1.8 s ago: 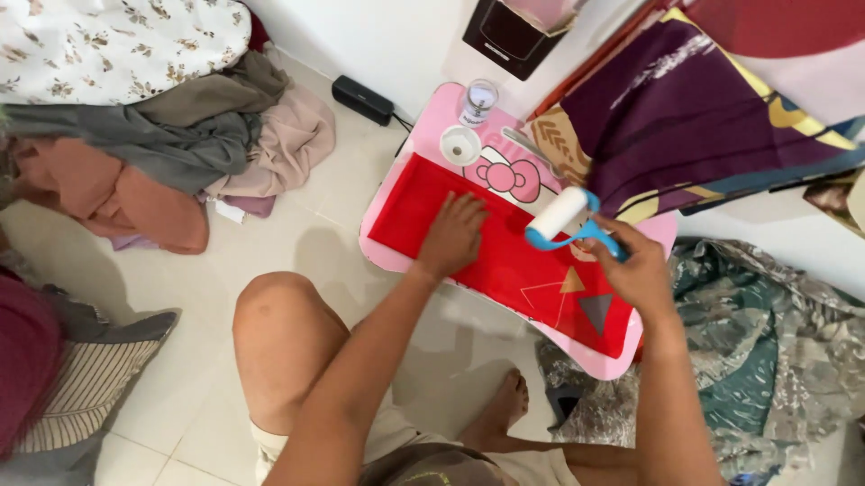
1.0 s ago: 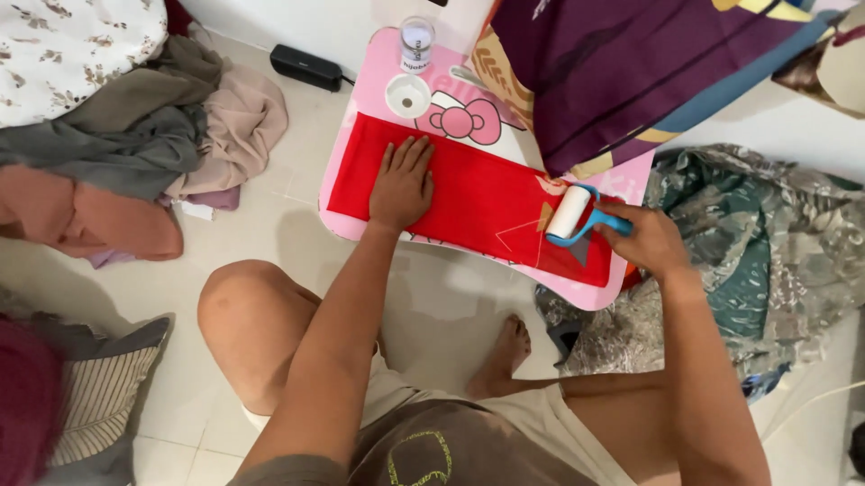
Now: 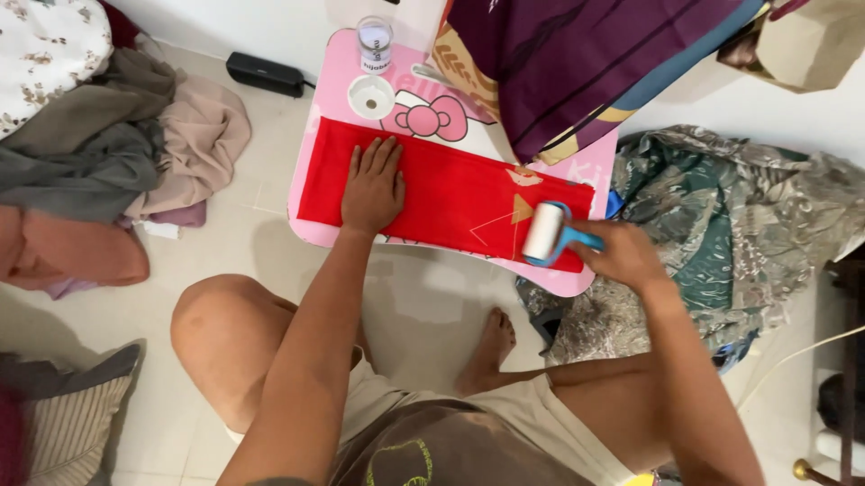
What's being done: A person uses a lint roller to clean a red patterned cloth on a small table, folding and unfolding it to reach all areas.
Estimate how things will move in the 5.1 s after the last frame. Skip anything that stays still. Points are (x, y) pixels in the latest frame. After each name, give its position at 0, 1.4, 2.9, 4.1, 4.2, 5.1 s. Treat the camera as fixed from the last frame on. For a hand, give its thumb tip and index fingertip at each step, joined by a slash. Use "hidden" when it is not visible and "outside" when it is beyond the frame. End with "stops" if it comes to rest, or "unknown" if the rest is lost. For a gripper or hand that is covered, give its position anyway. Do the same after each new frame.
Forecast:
blue lint roller: (557, 234) (490, 223) (522, 217) (828, 94) (848, 65) (807, 92)
left hand: (397, 173)/(399, 147) (396, 172)/(398, 145) (405, 170)/(407, 142) (390, 169)/(390, 140) (384, 174)/(386, 141) (346, 142)/(348, 117)
right hand: (575, 247)/(569, 226) (511, 237)/(503, 216) (547, 231)/(540, 208) (802, 166)/(857, 116) (822, 138)/outside (734, 146)/(750, 138)

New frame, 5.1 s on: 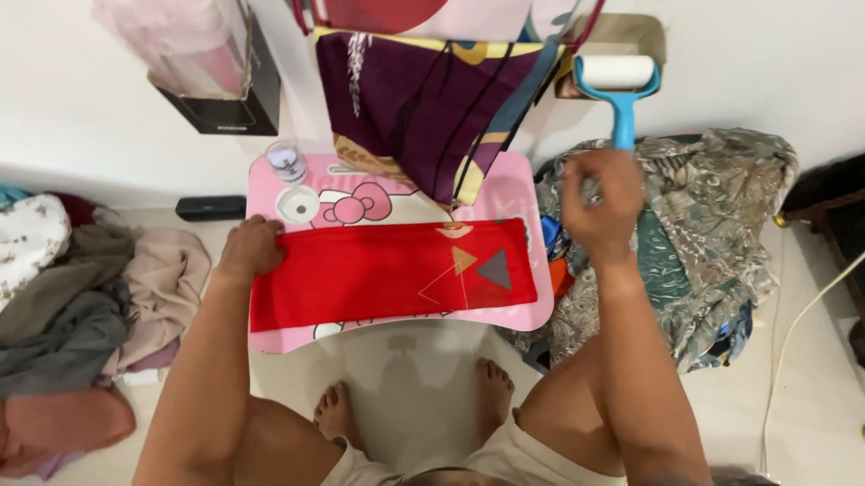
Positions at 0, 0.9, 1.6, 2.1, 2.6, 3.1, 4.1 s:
red patterned cloth: (392, 273) (395, 265) (395, 234) (398, 246) (402, 245) (392, 259) (392, 259)
blue lint roller: (619, 93) (619, 93) (619, 93) (619, 93) (619, 93) (619, 93) (675, 97)
left hand: (280, 250)/(279, 228) (261, 243)/(266, 235) (254, 279)/(255, 277) (269, 303)/(268, 299) (266, 308)/(264, 299) (400, 295)/(381, 259) (443, 283)/(422, 250)
right hand: (564, 165)/(570, 156) (510, 227)/(508, 222) (528, 265)/(527, 261) (527, 288)/(525, 280) (532, 293)/(528, 287) (562, 212)/(565, 205) (651, 143)/(684, 119)

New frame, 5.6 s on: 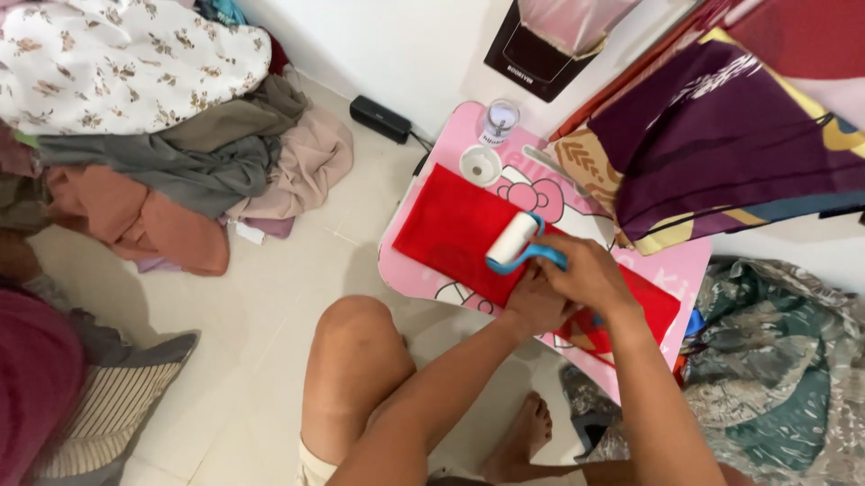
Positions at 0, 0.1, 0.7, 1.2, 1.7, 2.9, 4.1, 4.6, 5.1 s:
blue lint roller: (526, 247) (523, 249) (452, 194) (450, 242) (485, 219) (577, 232) (563, 291) (647, 351) (592, 322)
left hand: (578, 308)/(568, 284) (572, 310)/(561, 283) (569, 311)/(575, 281) (578, 303)/(578, 256) (574, 301)/(570, 287) (512, 244)/(517, 213) (507, 241)/(505, 211) stops
right hand: (543, 264)/(531, 245) (541, 264)/(528, 246) (473, 208)/(460, 193) (471, 258)/(458, 247) (506, 239)/(492, 221) (595, 250)/(595, 223) (580, 311)/(574, 288) (667, 370)/(659, 350) (612, 342)/(606, 318)

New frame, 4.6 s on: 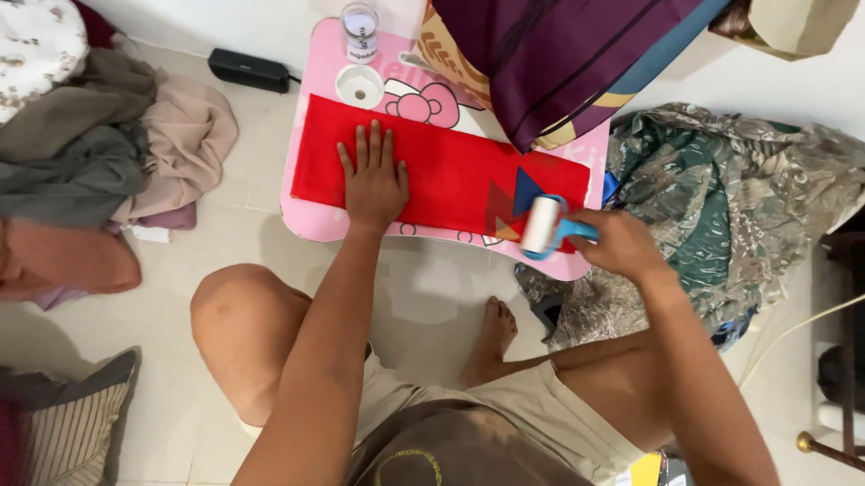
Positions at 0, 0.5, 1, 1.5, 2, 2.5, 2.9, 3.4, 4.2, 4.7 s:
blue lint roller: (554, 227) (498, 216) (518, 189) (558, 188) (474, 168) (583, 175) (590, 167) (591, 247) (572, 254) outside
left hand: (400, 162)/(388, 132) (398, 162)/(386, 131) (402, 161)/(388, 129) (401, 162)/(387, 128) (406, 163)/(392, 129) (409, 164)/(395, 130) (413, 165)/(398, 130) (416, 163)/(400, 128) (419, 165)/(404, 130) (411, 166)/(396, 133)
right hand: (576, 239)/(566, 222) (521, 229)/(511, 209) (539, 204)/(534, 180) (580, 199)/(572, 183) (502, 180)/(492, 158) (603, 187)/(596, 169) (606, 184)/(607, 162) (590, 267)/(599, 253) (574, 273)/(579, 255) (855, 83)/outside

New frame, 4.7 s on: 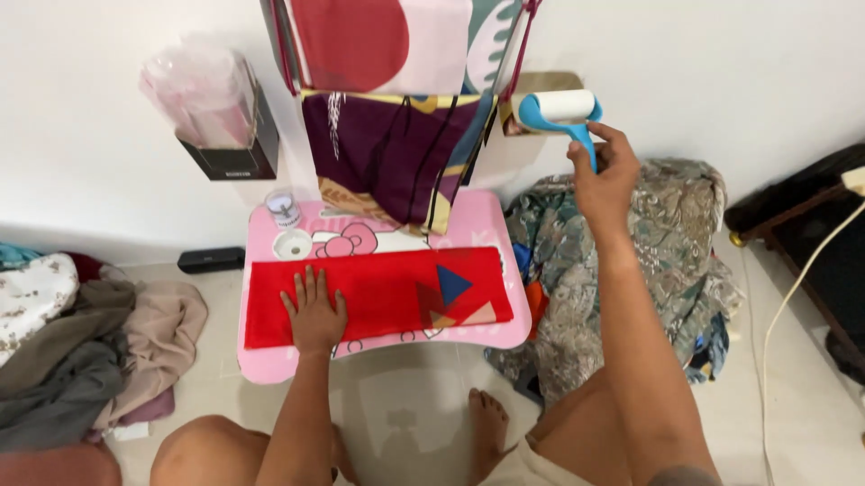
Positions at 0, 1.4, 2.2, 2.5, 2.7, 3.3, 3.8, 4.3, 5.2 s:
red patterned cloth: (378, 294) (390, 294) (400, 313) (406, 305) (407, 311) (397, 305) (401, 303) (402, 302) (455, 288)
blue lint roller: (565, 121) (542, 157) stops
left hand: (338, 293)/(322, 271) (348, 358)/(313, 316) (301, 362)/(309, 341) (277, 331)/(284, 317) (260, 300)/(262, 291) (285, 286)/(272, 283) (279, 303)/(258, 295) (283, 288)/(280, 293) (422, 237)/(420, 230)
right hand: (577, 145)/(588, 127) (473, 350)/(480, 309) (513, 331)/(502, 321) (523, 305)/(517, 295) (533, 281)/(534, 268) (474, 267)/(476, 256) (378, 274)/(375, 258) (378, 266)/(381, 249) (405, 241)/(406, 240)

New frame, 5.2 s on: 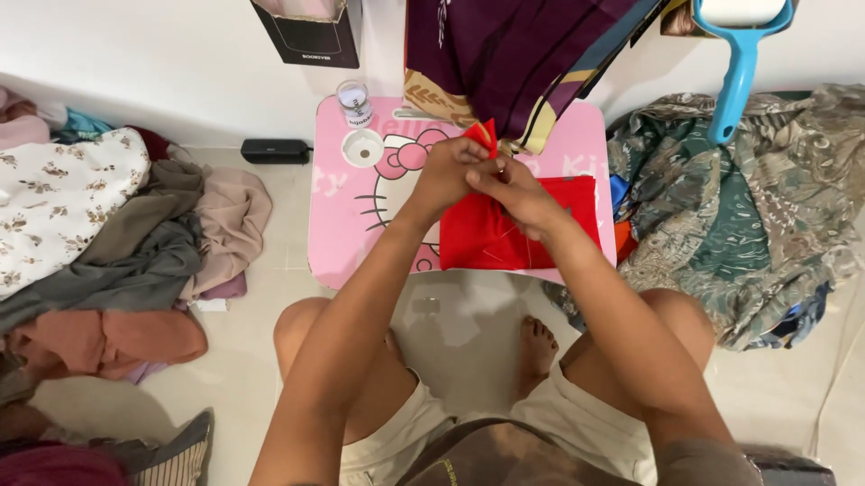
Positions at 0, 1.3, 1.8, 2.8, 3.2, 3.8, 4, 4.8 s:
red patterned cloth: (514, 224) (519, 213) (517, 221) (510, 219) (505, 216) (498, 220) (489, 223) (493, 226)
left hand: (491, 168)/(489, 158) (492, 149)/(480, 168) (492, 167)/(474, 168) (464, 260)/(478, 239) (448, 256)/(456, 243) (443, 263)/(444, 262) (440, 269)/(442, 265) (457, 271)/(446, 257)
right hand: (471, 173)/(471, 169) (579, 218)/(570, 193) (577, 222)/(571, 206) (559, 213)/(563, 206) (558, 235)/(560, 227) (551, 231)/(556, 221) (543, 229)/(549, 218) (552, 225)/(558, 217)

